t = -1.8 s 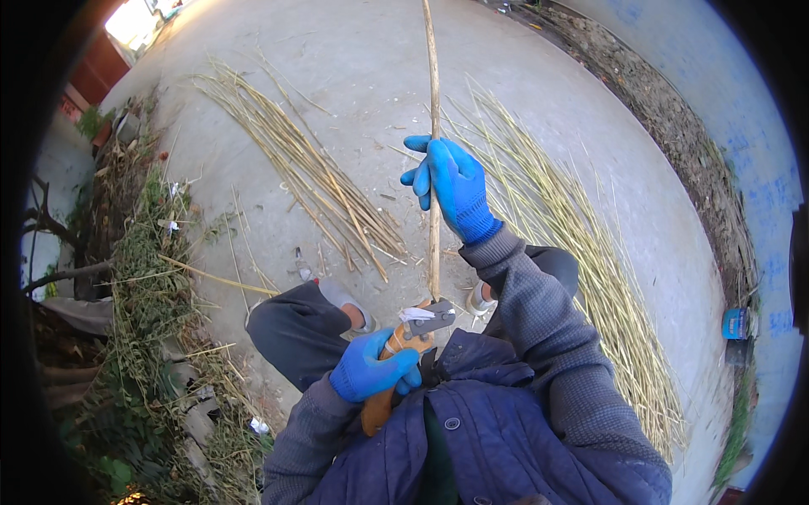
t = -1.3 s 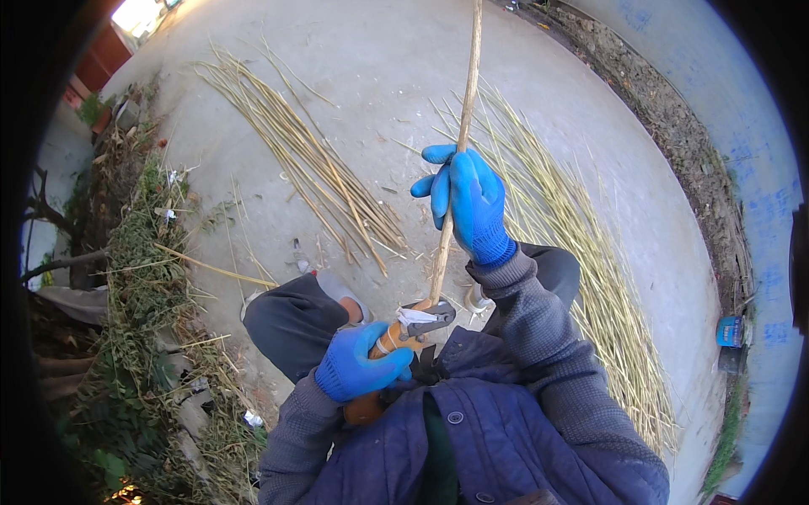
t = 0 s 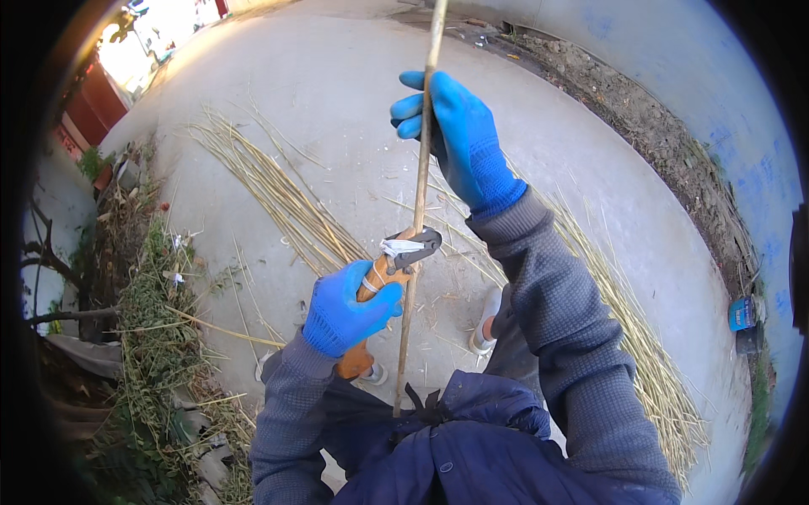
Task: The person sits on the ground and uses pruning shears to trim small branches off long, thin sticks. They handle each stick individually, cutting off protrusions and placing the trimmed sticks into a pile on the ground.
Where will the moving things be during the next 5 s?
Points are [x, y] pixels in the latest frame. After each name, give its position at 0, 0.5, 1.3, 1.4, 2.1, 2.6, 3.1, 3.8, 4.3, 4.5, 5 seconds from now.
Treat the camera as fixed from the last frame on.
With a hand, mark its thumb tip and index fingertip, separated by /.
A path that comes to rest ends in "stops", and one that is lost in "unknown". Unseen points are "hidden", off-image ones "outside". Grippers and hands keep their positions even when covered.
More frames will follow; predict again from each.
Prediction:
wooden-handled pruning shears: [379, 284] [414, 245] [339, 252] [384, 277] [306, 271] [282, 273] [375, 289] [191, 257] [240, 288] [281, 287] [319, 279]
long thin stick: [425, 139] [416, 157] [387, 245] [406, 248] [371, 275] [343, 282] [406, 270] [396, 304] [514, 229] [536, 222] [536, 245]
left hand: [392, 290]/[385, 276] [422, 228]/[421, 229] [332, 221]/[339, 220] [376, 245]/[382, 243] [296, 244]/[302, 240] [272, 248]/[277, 248] [370, 261]/[376, 262] [183, 236]/[184, 237] [235, 263]/[237, 261] [280, 258]/[283, 257] [317, 251]/[323, 253]
right hand: [448, 90]/[415, 92] [442, 252]/[440, 238] [541, 364]/[533, 346] [478, 319]/[470, 315] [550, 372]/[540, 352] [544, 392]/[543, 384] [510, 351]/[504, 332] [629, 422]/[630, 419] [634, 371]/[636, 373] [630, 351]/[632, 357] [590, 307]/[595, 302]

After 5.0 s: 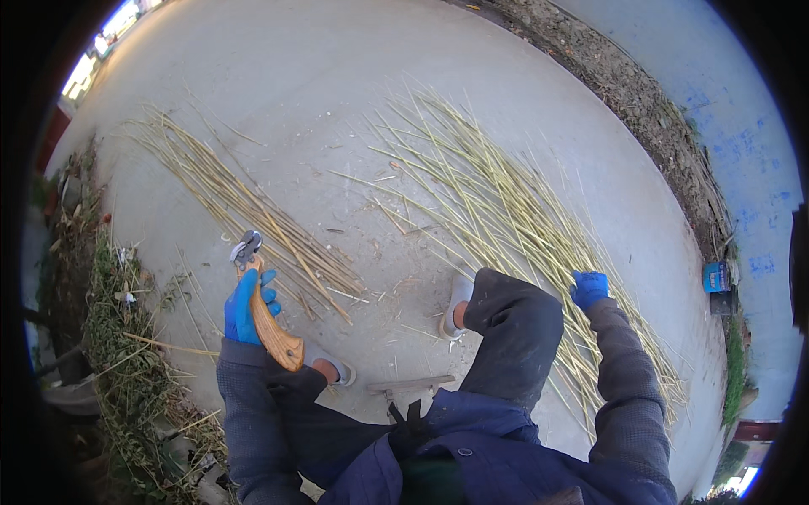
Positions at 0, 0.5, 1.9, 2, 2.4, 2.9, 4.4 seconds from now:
wooden-handled pruning shears: [258, 303] [230, 316] [239, 323] [248, 327] [355, 423] [370, 432] [353, 397]
slender yellowish stick: hidden hidden [276, 206] [282, 199] [350, 207] [375, 226] [296, 242]
left hand: [249, 272]/[259, 268] [217, 302]/[244, 302] [224, 297]/[244, 293] [238, 301]/[256, 298] [370, 427]/[370, 422] [389, 439]/[383, 431] [356, 383]/[363, 373]
right hand: [571, 288]/[576, 282] [344, 292]/[349, 285] [383, 301]/[380, 309] [383, 310]/[376, 318] [374, 281]/[358, 283] [376, 289]/[365, 285] [382, 390]/[376, 374]

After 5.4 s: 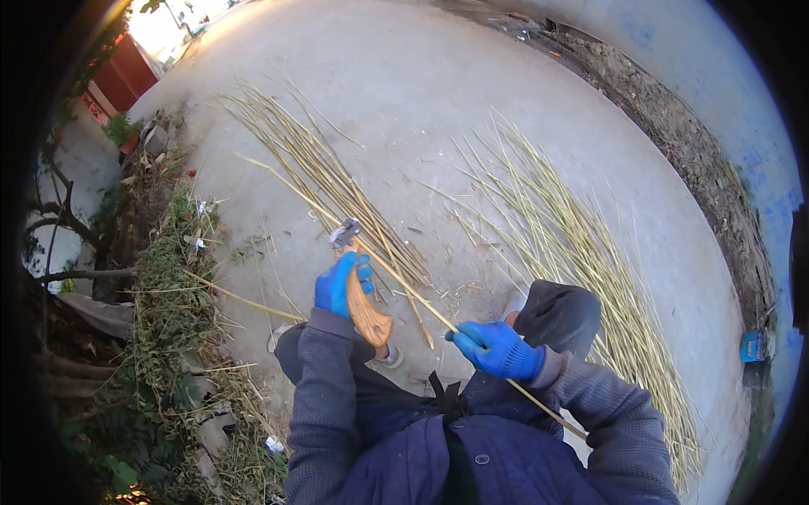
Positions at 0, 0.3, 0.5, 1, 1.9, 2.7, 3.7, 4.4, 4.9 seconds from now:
wooden-handled pruning shears: [354, 284] [304, 268] [368, 286] [282, 273] [276, 270] [349, 276] [360, 265] [369, 297] [407, 384]
slender yellowish stick: [404, 285] [377, 282] [408, 271] [387, 295] [580, 288] [561, 249] hidden hidden hidden
thicker tan bamboo stick: [386, 252] [386, 252] [386, 252] [386, 252] [386, 252] [386, 252] [376, 224] [410, 178] [438, 173]
left hand: [346, 254]/[354, 255] [298, 242]/[304, 239] [365, 255]/[371, 257] [273, 251]/[277, 249] [279, 255]/[287, 249] [356, 250]/[362, 256] [362, 257]/[376, 268] [375, 280]/[381, 282] [418, 391]/[416, 382]
right hand: [463, 348]/[458, 342] [542, 403]/[531, 387] [482, 341]/[473, 323] [528, 371]/[524, 362] [639, 355]/[640, 358] [602, 281]/[606, 268] [418, 320]/[429, 322] [434, 270]/[425, 272] [429, 227]/[435, 234]

